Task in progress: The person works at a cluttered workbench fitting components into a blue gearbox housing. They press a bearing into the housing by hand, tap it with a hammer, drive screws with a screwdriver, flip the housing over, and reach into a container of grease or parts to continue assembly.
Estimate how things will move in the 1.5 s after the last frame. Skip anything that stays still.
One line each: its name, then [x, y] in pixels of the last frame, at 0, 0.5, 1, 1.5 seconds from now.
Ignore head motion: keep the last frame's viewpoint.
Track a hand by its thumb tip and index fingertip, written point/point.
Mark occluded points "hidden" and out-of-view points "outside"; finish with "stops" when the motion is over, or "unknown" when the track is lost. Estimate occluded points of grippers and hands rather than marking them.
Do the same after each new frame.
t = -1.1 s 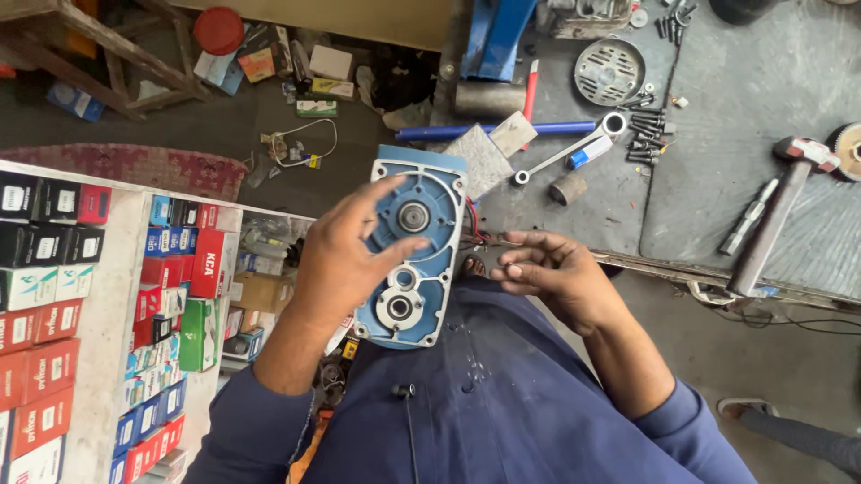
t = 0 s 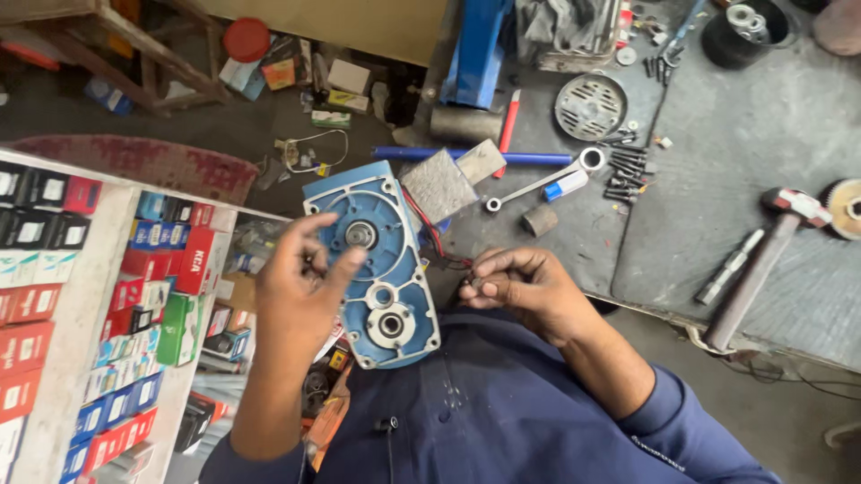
left hand: [356, 254]/[334, 221] [427, 318]/[440, 300] [588, 361]/[597, 349] [713, 322]/[708, 311]
right hand: [489, 288]/[480, 277] [526, 330]/[521, 318] [641, 356]/[637, 346] outside

